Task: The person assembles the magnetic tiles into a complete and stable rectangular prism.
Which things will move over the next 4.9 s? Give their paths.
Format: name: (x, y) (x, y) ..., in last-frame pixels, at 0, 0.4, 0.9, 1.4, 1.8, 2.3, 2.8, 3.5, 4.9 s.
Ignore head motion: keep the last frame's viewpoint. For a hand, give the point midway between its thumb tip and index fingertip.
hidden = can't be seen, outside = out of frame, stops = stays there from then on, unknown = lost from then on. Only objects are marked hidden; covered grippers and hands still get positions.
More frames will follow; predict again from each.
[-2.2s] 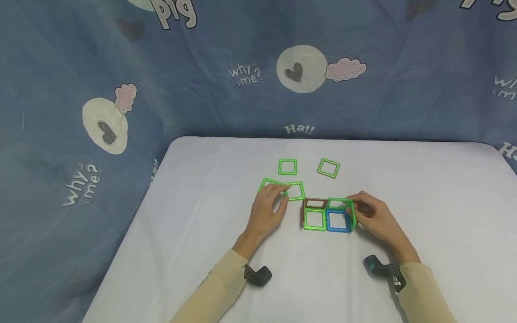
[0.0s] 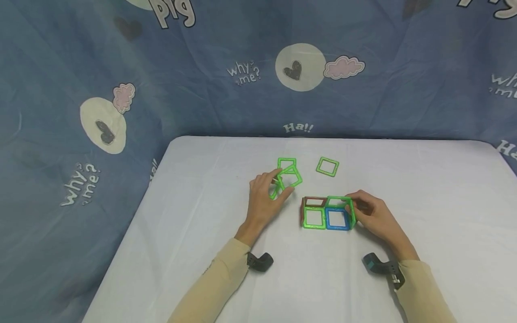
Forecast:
green square magnetic tile: (290, 178) (295, 183) (300, 189) (303, 189) (308, 193) (321, 207) (330, 216) (335, 219) (334, 221)
left hand: (279, 178) (285, 184) (290, 189) (291, 191) (296, 195) (310, 208) (319, 216) (324, 220) (323, 222)

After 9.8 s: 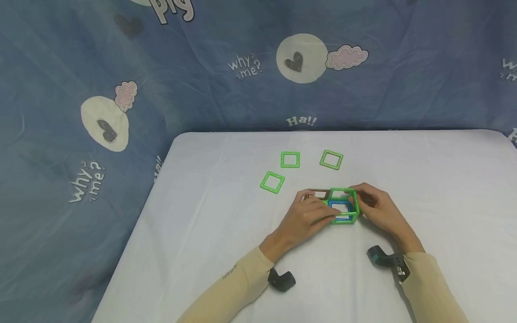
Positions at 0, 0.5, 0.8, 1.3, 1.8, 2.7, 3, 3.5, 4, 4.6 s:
left hand: (329, 216) (327, 215) (328, 214) (325, 207) (301, 187) (265, 174) (265, 176) (267, 176) (264, 173) (260, 170)

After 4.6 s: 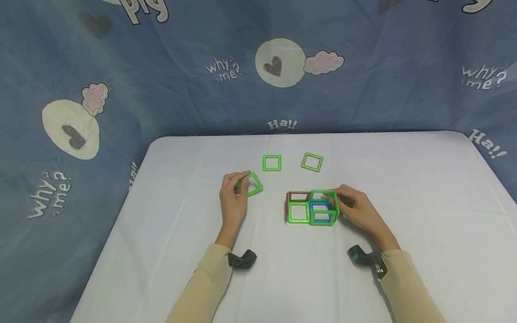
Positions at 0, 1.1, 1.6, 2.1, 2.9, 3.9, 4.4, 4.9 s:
green square magnetic tile: (250, 185) (267, 185) (280, 193) (293, 202) (297, 207) (298, 214) stops
left hand: (241, 175) (251, 178) (265, 187) (277, 195) (282, 198) (291, 208) stops

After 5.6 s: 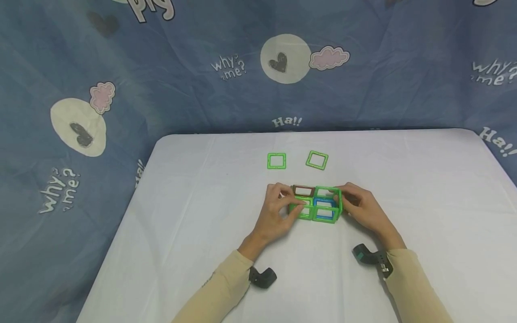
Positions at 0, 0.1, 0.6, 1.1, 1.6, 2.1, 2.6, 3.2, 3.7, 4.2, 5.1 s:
left hand: (296, 205) (295, 204) (299, 206) (308, 206) (309, 207) (309, 207) (293, 192) (284, 170) (294, 158) (300, 163) (300, 168)

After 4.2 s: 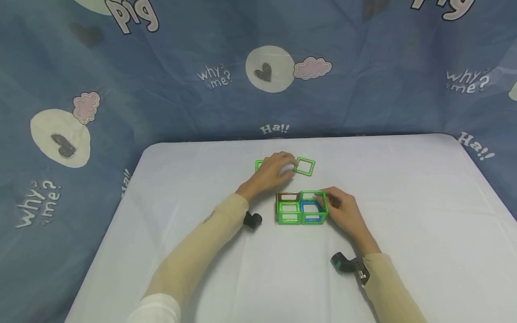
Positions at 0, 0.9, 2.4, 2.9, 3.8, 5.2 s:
green square magnetic tile: (305, 166) (299, 168) (287, 169) (290, 179) (303, 192) (313, 200)
left hand: (288, 169) (287, 175) (277, 176) (280, 184) (294, 198) (305, 199)

